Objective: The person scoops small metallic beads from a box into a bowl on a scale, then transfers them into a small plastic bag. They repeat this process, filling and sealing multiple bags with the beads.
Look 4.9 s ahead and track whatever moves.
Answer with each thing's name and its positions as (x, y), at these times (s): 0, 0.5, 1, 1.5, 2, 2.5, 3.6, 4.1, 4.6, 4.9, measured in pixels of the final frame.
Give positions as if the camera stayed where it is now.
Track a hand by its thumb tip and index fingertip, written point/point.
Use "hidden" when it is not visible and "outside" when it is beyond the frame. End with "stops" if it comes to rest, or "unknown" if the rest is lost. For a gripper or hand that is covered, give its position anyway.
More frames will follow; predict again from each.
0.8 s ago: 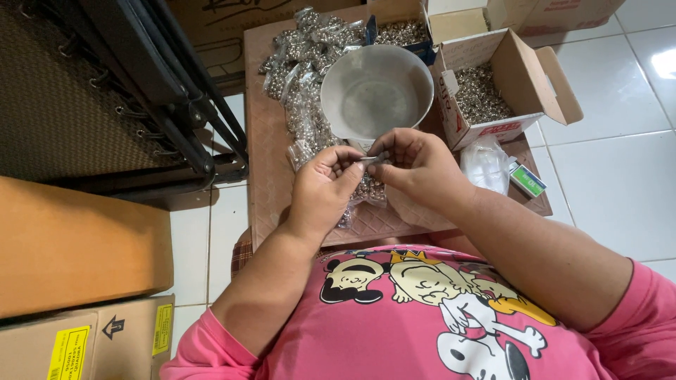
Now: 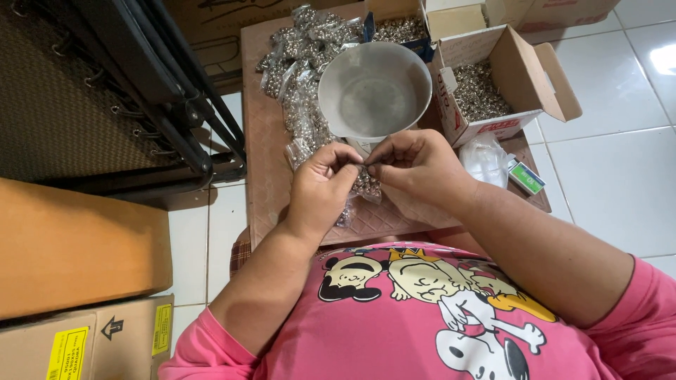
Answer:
small plastic bag of metallic beads: (365, 183) (368, 174) (369, 171) (373, 169) (359, 167) (365, 173) (381, 194) stops
small green stapler: hidden hidden hidden hidden (427, 168) (418, 171) (400, 197) stops
left hand: (357, 163)/(360, 159) (360, 152)/(364, 156) (356, 152)/(360, 157) (367, 156)/(368, 156) (356, 156)/(356, 157) (362, 162)/(362, 164) (392, 188)/(396, 184) (405, 214)/(395, 185) stops
right hand: (370, 173)/(366, 163) (374, 168)/(372, 151) (386, 154)/(375, 144) (376, 157)/(375, 145) (433, 185)/(443, 164) (423, 187)/(423, 159) (408, 210)/(407, 191) (410, 209)/(412, 194) (410, 203)/(412, 194) (411, 203)/(411, 193)

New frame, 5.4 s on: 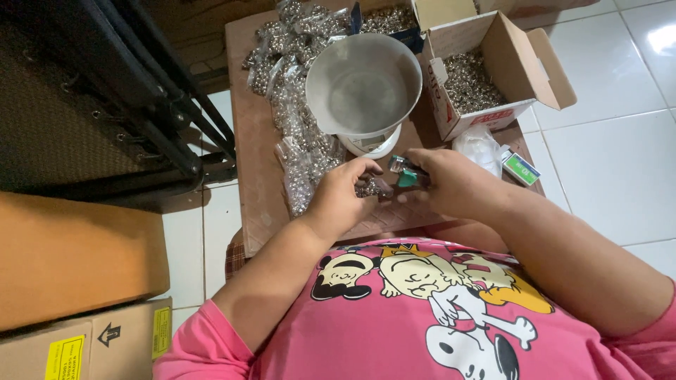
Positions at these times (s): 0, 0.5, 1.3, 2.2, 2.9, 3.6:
small green stapler: (408, 172) (413, 168) (408, 161) (423, 145) (413, 153) (414, 160)
small plastic bag of metallic beads: hidden hidden (338, 198) (377, 178) (379, 182) (379, 190)
left hand: (385, 199)/(387, 172) (360, 190)/(362, 178) (333, 193)/(332, 194) (367, 156)/(371, 151) (375, 158)/(373, 152) (380, 162)/(376, 157)
right hand: (408, 198)/(412, 174) (425, 183)/(418, 165) (432, 166)/(428, 161) (380, 159)/(390, 149) (380, 164)/(388, 158) (378, 173)/(386, 163)

